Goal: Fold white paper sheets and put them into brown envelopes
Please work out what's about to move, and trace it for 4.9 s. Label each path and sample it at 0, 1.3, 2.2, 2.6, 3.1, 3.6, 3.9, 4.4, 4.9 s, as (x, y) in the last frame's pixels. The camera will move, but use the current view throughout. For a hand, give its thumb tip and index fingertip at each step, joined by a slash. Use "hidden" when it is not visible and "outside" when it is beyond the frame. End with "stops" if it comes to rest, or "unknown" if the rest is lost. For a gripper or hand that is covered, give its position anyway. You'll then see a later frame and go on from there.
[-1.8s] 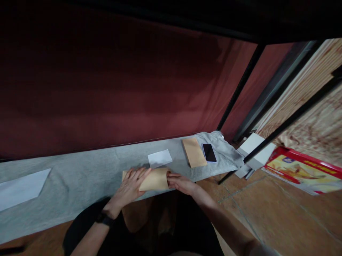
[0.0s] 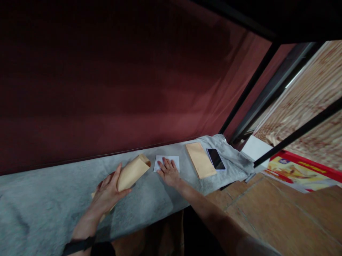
brown envelope: (124, 181) (135, 177) (137, 177) (124, 181) (123, 181) (120, 186) stops
folded white paper: (166, 164) (167, 161) (175, 163) (168, 171) (165, 158) (173, 170) (171, 175) (171, 185) (172, 185)
left hand: (128, 185)/(119, 165) (137, 189)/(135, 166) (136, 188)/(140, 166) (126, 193)/(123, 169) (124, 197)/(123, 171) (146, 189)/(150, 176) (153, 192)/(158, 183) (162, 197)/(165, 188) (173, 202)/(170, 188)
right hand: (159, 171)/(159, 162) (164, 168)/(168, 158) (162, 166)/(159, 157) (166, 162)/(161, 163) (177, 162)/(178, 158) (185, 161)/(184, 165) (180, 168)/(180, 166) (182, 177)/(176, 171) (185, 176)/(180, 168)

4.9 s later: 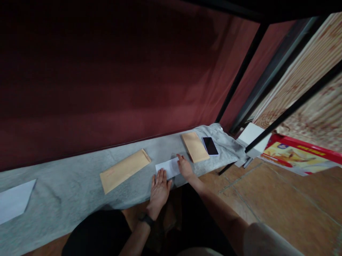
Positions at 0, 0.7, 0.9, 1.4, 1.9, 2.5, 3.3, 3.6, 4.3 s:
brown envelope: (125, 171) (125, 171) (125, 171) (125, 171) (125, 171) (124, 171) (129, 172) (130, 179) (135, 179)
folded white paper: (168, 169) (167, 169) (166, 169) (169, 168) (169, 168) (168, 171) (167, 171) (173, 161) (166, 167)
left hand: (169, 182)/(166, 171) (165, 176)/(159, 167) (164, 177)/(160, 167) (174, 187)/(169, 173) (175, 190)/(170, 174) (149, 170)/(140, 155) (141, 175)/(137, 156) (143, 181)/(140, 161) (148, 184)/(144, 161)
right hand: (180, 162)/(176, 155) (170, 171)/(172, 161) (170, 171)/(173, 161) (171, 174)/(169, 166) (176, 176)/(178, 165) (176, 168)/(174, 161) (177, 169)/(178, 161) (181, 161)/(180, 161) (176, 164)/(173, 166)

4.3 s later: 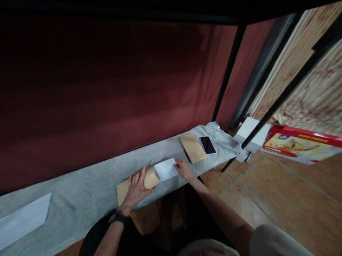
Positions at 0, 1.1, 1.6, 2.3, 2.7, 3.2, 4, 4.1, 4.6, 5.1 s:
brown envelope: (138, 184) (154, 177) (158, 168) (159, 165) (159, 169) (157, 168) (157, 167) (158, 167) (157, 167) (158, 169)
folded white paper: (166, 170) (169, 170) (174, 170) hidden hidden hidden hidden hidden hidden hidden
left hand: (151, 187)/(145, 167) (163, 182)/(160, 162) (156, 180)/(147, 176) (165, 182)/(161, 179) unknown
right hand: (175, 166)/(172, 169) (172, 170)/(171, 164) (172, 168)/(173, 170) (177, 170)/(175, 168) (176, 180)/(168, 177) (174, 182)/(167, 177) (167, 167)/(162, 164) (160, 161)/(157, 157) (165, 179)/(160, 172) (167, 189)/(164, 181)

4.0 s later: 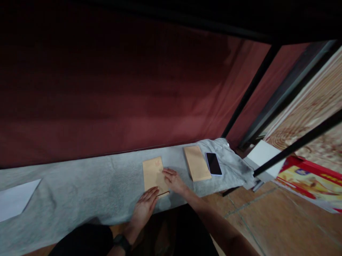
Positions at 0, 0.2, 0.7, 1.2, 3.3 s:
brown envelope: (155, 177) (155, 178) (154, 177) (154, 180) (168, 173)
left hand: (157, 199)/(161, 192) (156, 198)/(160, 192) (154, 195)/(152, 186) (164, 188)/(163, 178) (170, 189)/(166, 191)
right hand: (166, 179)/(160, 175) (159, 170)/(156, 165) (160, 193)/(157, 184) (160, 207)/(159, 195) (169, 187)/(168, 196)

